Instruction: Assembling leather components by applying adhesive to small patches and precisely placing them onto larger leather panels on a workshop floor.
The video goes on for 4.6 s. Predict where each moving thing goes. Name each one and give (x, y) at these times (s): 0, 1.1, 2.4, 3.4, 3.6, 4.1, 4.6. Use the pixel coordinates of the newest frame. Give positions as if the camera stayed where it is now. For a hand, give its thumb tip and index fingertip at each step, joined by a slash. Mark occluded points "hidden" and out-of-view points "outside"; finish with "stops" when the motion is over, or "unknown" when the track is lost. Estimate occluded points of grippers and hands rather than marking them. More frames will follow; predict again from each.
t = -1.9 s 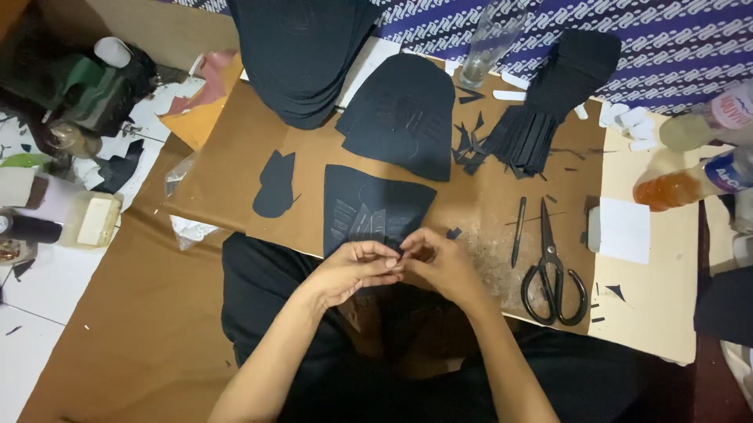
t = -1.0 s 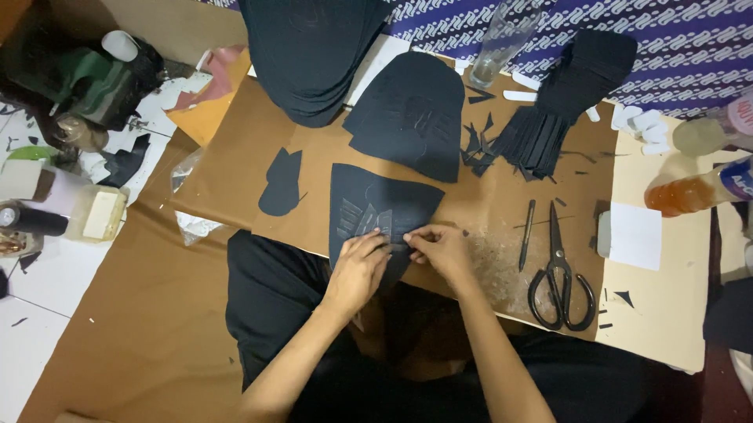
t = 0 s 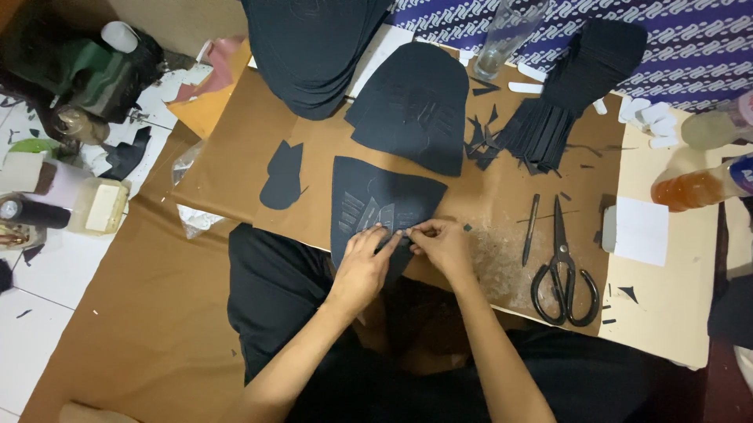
tiny black leather strip: (467, 228) (467, 228) (450, 241) (407, 222) stops
left hand: (390, 254)/(403, 233) (386, 257)/(398, 231) (436, 278)/(436, 247) (383, 232)/(390, 227) (390, 239)/(395, 232) stops
right hand: (414, 236)/(414, 231) (410, 232)/(421, 240) (440, 239)/(451, 228) (420, 228)/(419, 218) (421, 227)/(421, 217) (419, 228)/(418, 221) (417, 229)/(416, 223)

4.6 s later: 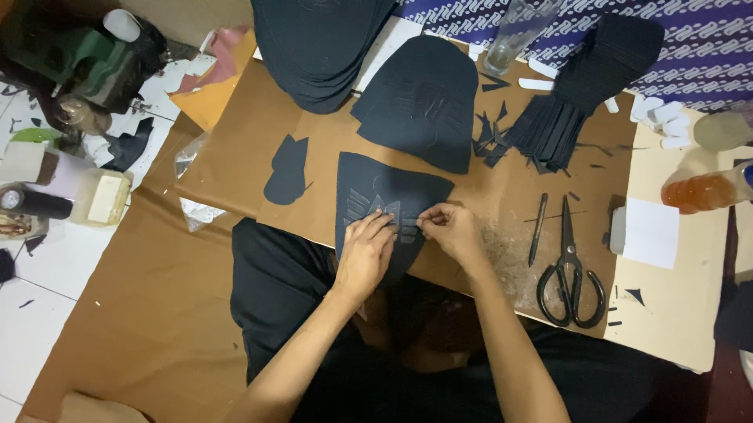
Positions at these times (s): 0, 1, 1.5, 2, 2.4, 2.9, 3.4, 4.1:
tiny black leather strip: hidden hidden hidden (464, 236) (463, 232) (426, 226) (425, 200) (409, 214)
left hand: (395, 237)/(399, 228) (394, 244)/(406, 221) (392, 245)/(406, 224) (410, 252)/(414, 228) (382, 244)/(396, 224) (428, 237)/(419, 235) (377, 213)/(382, 200) (392, 229)/(396, 223)
right hand: (422, 226)/(420, 220) (423, 222)/(435, 229) (430, 220)/(448, 227) (465, 234)/(471, 221) (475, 233)/(476, 226) (434, 228)/(437, 219) (439, 204)/(440, 196) (423, 214)/(424, 209)

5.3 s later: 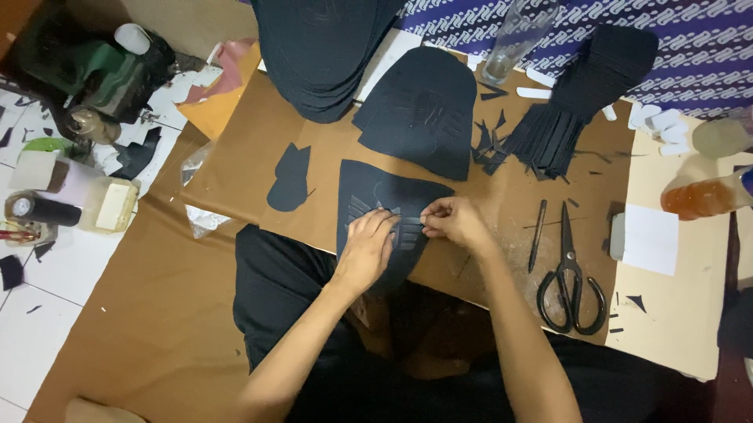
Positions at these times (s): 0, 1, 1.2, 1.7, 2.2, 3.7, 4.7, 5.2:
black leather panel with appliqué: (391, 211) (391, 211) (391, 211) (387, 222) (389, 223) (392, 237) (453, 155) (420, 115)
left hand: (392, 235)/(401, 217) (391, 241)/(406, 217) (390, 242)/(405, 219) (351, 245)/(365, 232) (383, 246)/(375, 214) (349, 246)/(334, 222) (335, 146)/(322, 118) (393, 119)/(365, 97)
right hand: (426, 220)/(426, 214) (415, 218)/(434, 219) (423, 218)/(440, 220) (430, 227)/(427, 225) (392, 256)/(405, 223) (454, 234)/(464, 227) (472, 180)/(489, 177) (432, 142)/(460, 135)

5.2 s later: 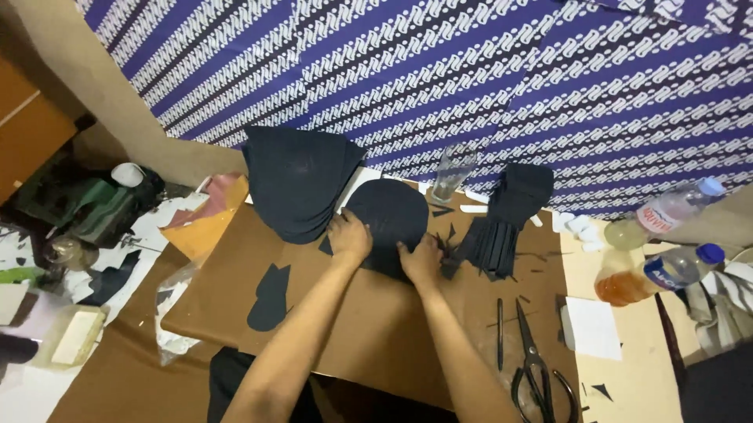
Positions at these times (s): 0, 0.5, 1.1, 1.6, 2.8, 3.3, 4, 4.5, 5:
black leather panel with appliqué: (387, 223) (397, 245) outside (213, 364) (283, 342) stops
thin stack of decorated black leather panels: (382, 231) (389, 251) outside (213, 366) (286, 345) stops
small jagged black leather patch: (269, 300) (269, 300) (252, 292) (229, 267) hidden hidden hidden hidden hidden
left hand: (366, 226)/(342, 210) (388, 231)/(367, 225) outside (184, 393)/(205, 377) unknown
right hand: (400, 243)/(423, 235) (413, 235)/(428, 236) (266, 321)/(280, 273) (247, 290)/(263, 255) (449, 359)/(450, 355) (455, 378)/(456, 361) stops

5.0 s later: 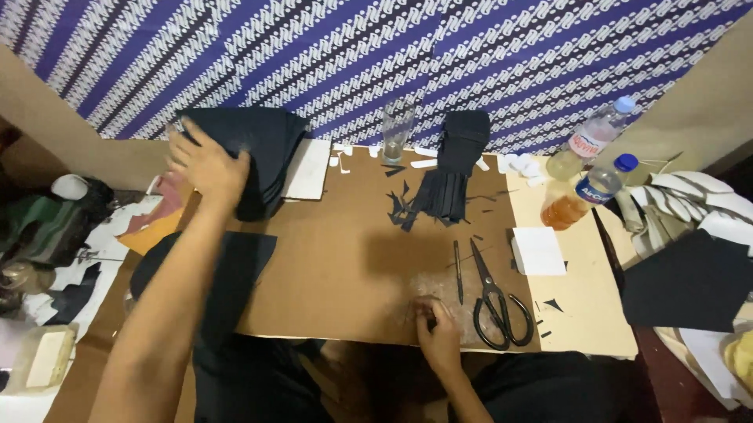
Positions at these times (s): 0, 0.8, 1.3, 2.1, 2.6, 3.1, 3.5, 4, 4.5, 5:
long black leather strip: hidden hidden (403, 199) (408, 262) (404, 274) stops
black scissors: (489, 288) (489, 288) (485, 286) (494, 270) (494, 270) (494, 270) (494, 270) (494, 270) (489, 239) (488, 229)
black pen: (458, 273) (458, 273) (458, 273) (458, 273) (458, 273) (458, 273) (458, 273) (458, 273) (458, 273) (450, 242)
small white glue tub: (518, 253) (518, 253) (518, 253) (537, 276) (523, 260) (427, 311) (428, 307) (425, 299) stops
white square card lid: (539, 251) (539, 251) (539, 251) (536, 246) (526, 242) (430, 294) (492, 241) (498, 205) stops
left hand: (243, 148)/(183, 121) (402, 209)/(401, 208) (403, 184)/(400, 185) (397, 251)/(400, 237) (376, 293)/(386, 273) (423, 318)/(415, 288) (431, 335)/(410, 290) (434, 330)/(404, 282) stops
right hand: (419, 316)/(416, 304) (413, 325)/(411, 315) (493, 331)/(505, 317) (520, 274)/(551, 263) (508, 262)/(545, 236) (421, 315)/(439, 304) (511, 252)/(514, 260) (510, 226)/(534, 224) (487, 264)/(499, 265) (447, 255)/(456, 261)

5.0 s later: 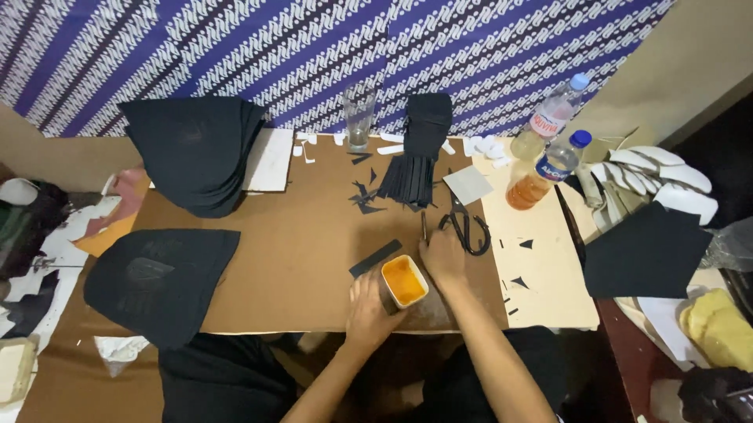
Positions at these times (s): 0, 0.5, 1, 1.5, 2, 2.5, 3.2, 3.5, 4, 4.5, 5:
long black leather strip: (375, 257) (375, 257) (397, 277) (393, 272) (389, 273) (391, 271) (395, 271) (396, 269) (394, 271) (387, 274) (393, 272)
black pen: (424, 227) (437, 206) stops
small white glue tub: (404, 282) (408, 277) (405, 217) stops
left hand: (409, 311)/(381, 268) (388, 312)/(375, 263) (382, 286)/(381, 277) (389, 284)/(381, 278) (388, 283)/(382, 275) (387, 282)/(378, 277) (389, 278)/(382, 275) (388, 278)/(385, 271) (388, 280)/(383, 274) (375, 286)/(371, 274) (376, 285)/(372, 275)
right hand: (421, 240)/(431, 245) (405, 302)/(428, 267) (408, 241)/(420, 198) (395, 242)/(402, 222) (401, 251)/(411, 242) (400, 261)/(416, 248) (420, 284)/(413, 261) (420, 282)/(418, 261) (416, 277)/(413, 256) (410, 287)/(407, 270) (405, 290)/(403, 262)

